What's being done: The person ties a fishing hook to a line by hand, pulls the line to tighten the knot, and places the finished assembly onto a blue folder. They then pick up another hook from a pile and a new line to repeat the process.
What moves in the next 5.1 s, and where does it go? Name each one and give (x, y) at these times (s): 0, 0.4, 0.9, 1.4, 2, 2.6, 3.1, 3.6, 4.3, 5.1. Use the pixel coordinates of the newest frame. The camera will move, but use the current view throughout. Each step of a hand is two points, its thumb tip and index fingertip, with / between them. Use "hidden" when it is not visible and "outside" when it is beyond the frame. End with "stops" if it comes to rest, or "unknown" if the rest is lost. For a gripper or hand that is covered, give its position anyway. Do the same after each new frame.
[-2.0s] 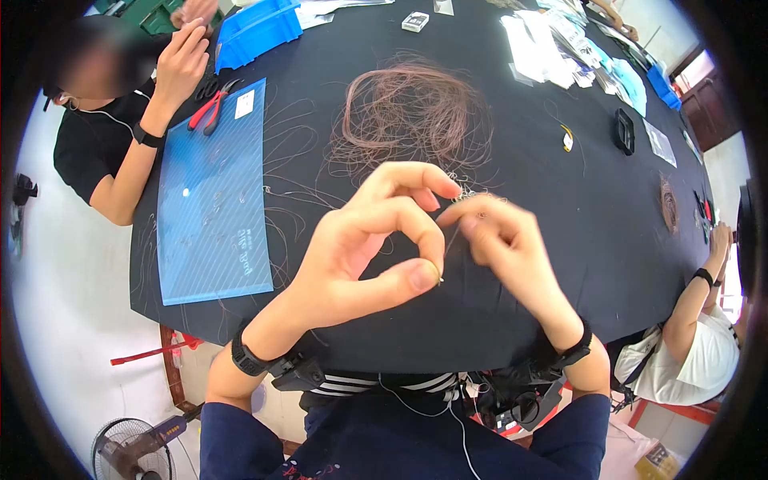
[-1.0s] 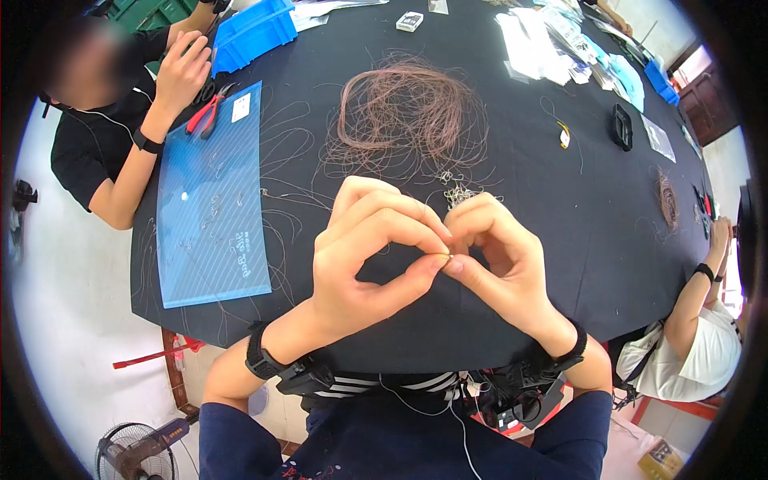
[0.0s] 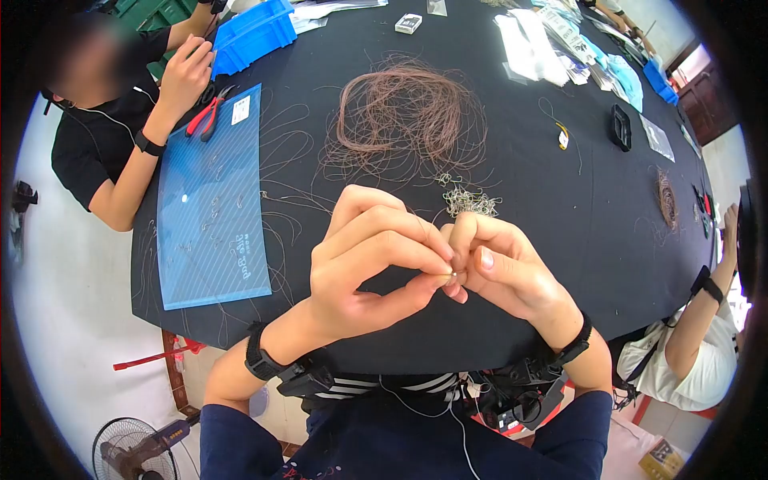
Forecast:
fishing hook with looped brown line: (455, 274) (452, 266) (448, 255) (434, 141) (458, 84) (408, 277) (438, 350) (440, 349) (444, 326) (442, 255)
left hand: (434, 271)/(433, 266) (433, 264)/(432, 259) (425, 253)/(425, 247) (296, 141)/(296, 140) (230, 122)/(223, 117) (400, 274)/(389, 257) (425, 351)/(424, 330) (433, 351)/(431, 330) (445, 332)/(444, 301) (427, 261)/(405, 246)
right hand: (486, 251)/(451, 263) (454, 273)/(452, 254) (455, 253)/(463, 245) (565, 158)/(566, 154) (668, 141)/(667, 135) (563, 250)/(576, 238) (468, 355)/(451, 341) (463, 355)/(446, 342) (440, 334)/(466, 281) (438, 279)/(445, 280)

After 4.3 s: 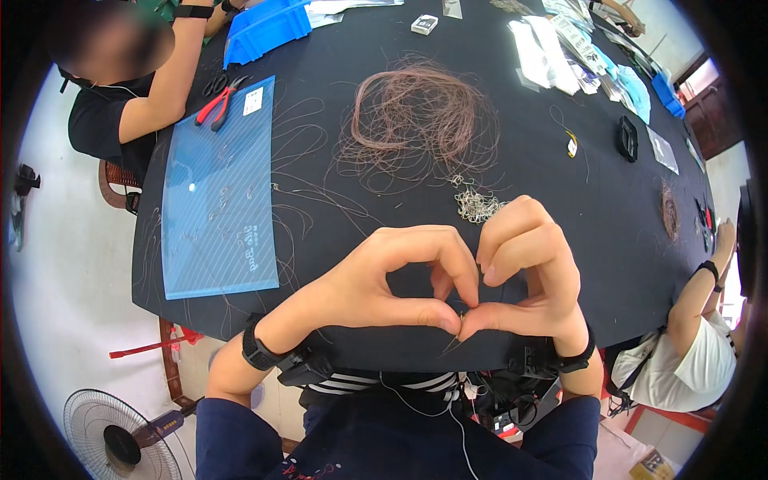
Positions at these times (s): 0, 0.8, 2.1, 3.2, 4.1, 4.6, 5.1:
fishing hook with looped brown line: (461, 324) (459, 255) (464, 263) (465, 266) (349, 264) (364, 283) (378, 292)
left hand: (460, 330)/(460, 300) (445, 260)/(424, 245) (451, 266)/(436, 257) (457, 268)/(440, 259) (273, 243)/(264, 243) (305, 258)/(293, 250) (311, 260)/(299, 257)
right hand: (456, 332)/(486, 281) (454, 278)/(460, 280) (465, 267)/(473, 248) (470, 267)/(478, 254) (435, 292)/(436, 287) (442, 309)/(442, 307) (445, 279)/(453, 279)

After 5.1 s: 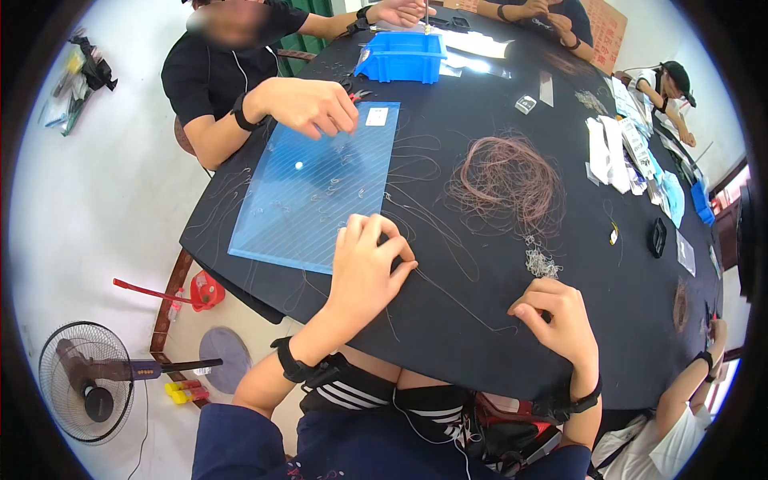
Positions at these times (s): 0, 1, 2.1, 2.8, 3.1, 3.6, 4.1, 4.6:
fishing hook with looped brown line: (462, 305) (474, 316) (474, 318) (477, 319) (468, 312) stops
left hand: (411, 265)/(404, 259) (431, 290)/(435, 272) (426, 293)/(440, 279) (430, 297)/(442, 285) (416, 275)/(428, 261) (420, 280)/(433, 265) (413, 269)/(425, 255) (408, 268)/(420, 257)
right hand: (516, 306)/(519, 309) (588, 239)/(576, 271) (569, 240)/(551, 265) stops

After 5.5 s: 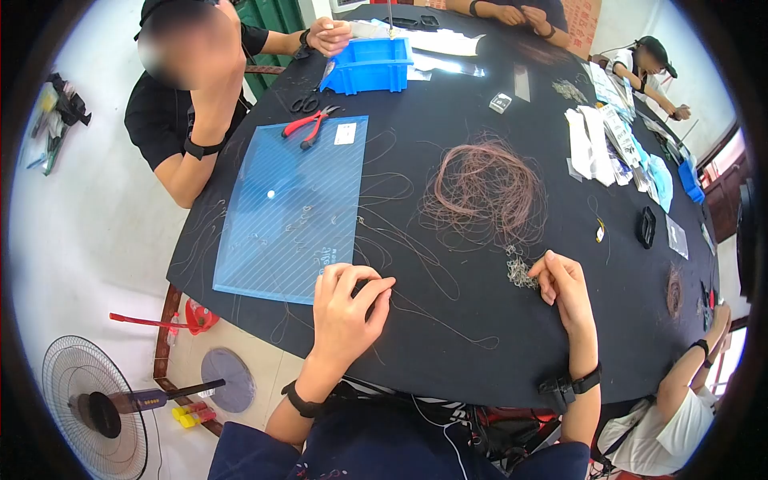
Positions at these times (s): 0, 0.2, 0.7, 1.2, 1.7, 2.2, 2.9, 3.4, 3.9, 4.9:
fishing hook with thin line loop: (370, 182) (370, 182) (370, 182) (370, 182) (370, 182) (370, 182) (370, 182) (370, 182) (365, 180) (367, 134)
left hand: (383, 291)/(389, 282) (385, 293)/(391, 282) (373, 288)/(367, 255) (309, 165)/(328, 145) (299, 188)/(313, 176) (308, 174)/(318, 162) (344, 151)/(349, 147) (295, 190)/(307, 185) (299, 193)/(314, 184) (347, 164)/(373, 156)

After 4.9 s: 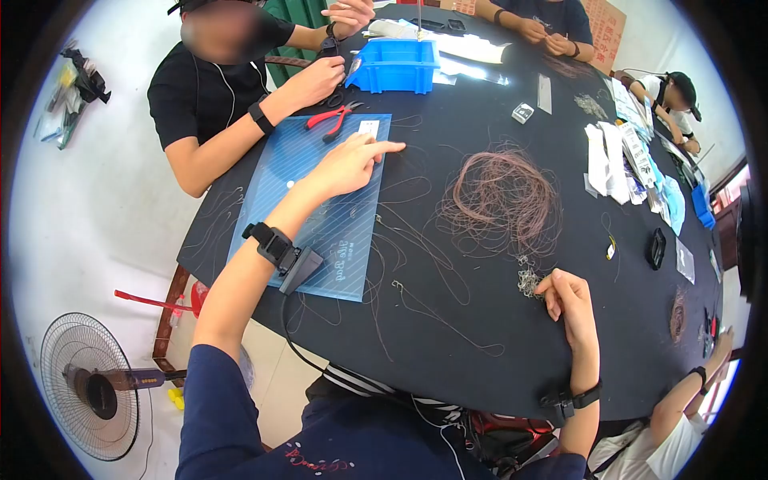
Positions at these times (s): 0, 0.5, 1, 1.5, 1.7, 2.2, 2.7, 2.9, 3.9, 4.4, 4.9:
fishing hook with thin line loop: (388, 194) (388, 194) (383, 190) (396, 147) stops
fishing hook with thin line loop: (406, 229) (406, 229) (406, 229) (406, 229) (406, 229) (406, 229) (404, 224) (395, 193) (395, 174) stops
left hand: (368, 162)/(395, 156) (364, 155)/(379, 146) (324, 189)/(321, 187) (385, 178)/(395, 169) (387, 164)/(398, 152) (353, 203)/(348, 196) (348, 197)/(350, 193) (375, 178)/(378, 177) (306, 215)/(309, 214) (372, 222)/(376, 214) (382, 221)/(382, 214)

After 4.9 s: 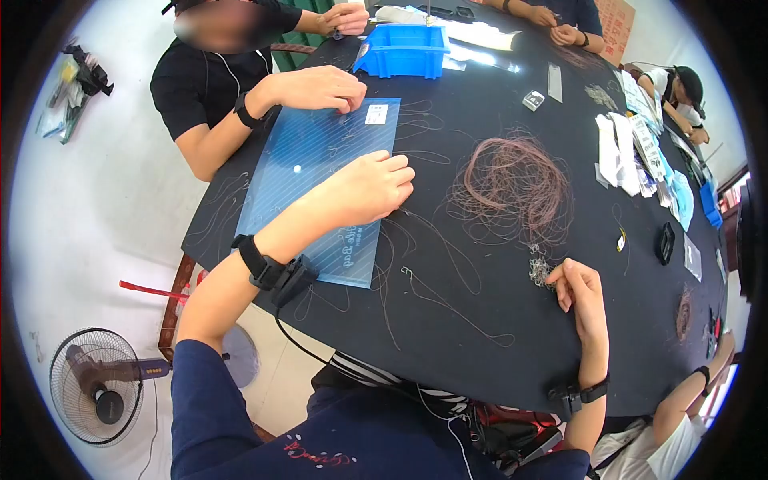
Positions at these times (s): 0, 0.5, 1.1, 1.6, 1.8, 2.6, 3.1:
fishing hook with long line loop: (439, 238) (380, 197) (386, 189) (393, 180) (399, 179) stops
fishing hook with thin line loop: (397, 230) (397, 230) (397, 230) (397, 230) (397, 230) (397, 230) (391, 207)
left hand: (391, 206)/(392, 199) (319, 184)/(319, 179) (397, 167)/(421, 165) (369, 183)/(389, 164) (383, 184)/(405, 164) (366, 223)/(371, 222) (364, 192)/(385, 198)

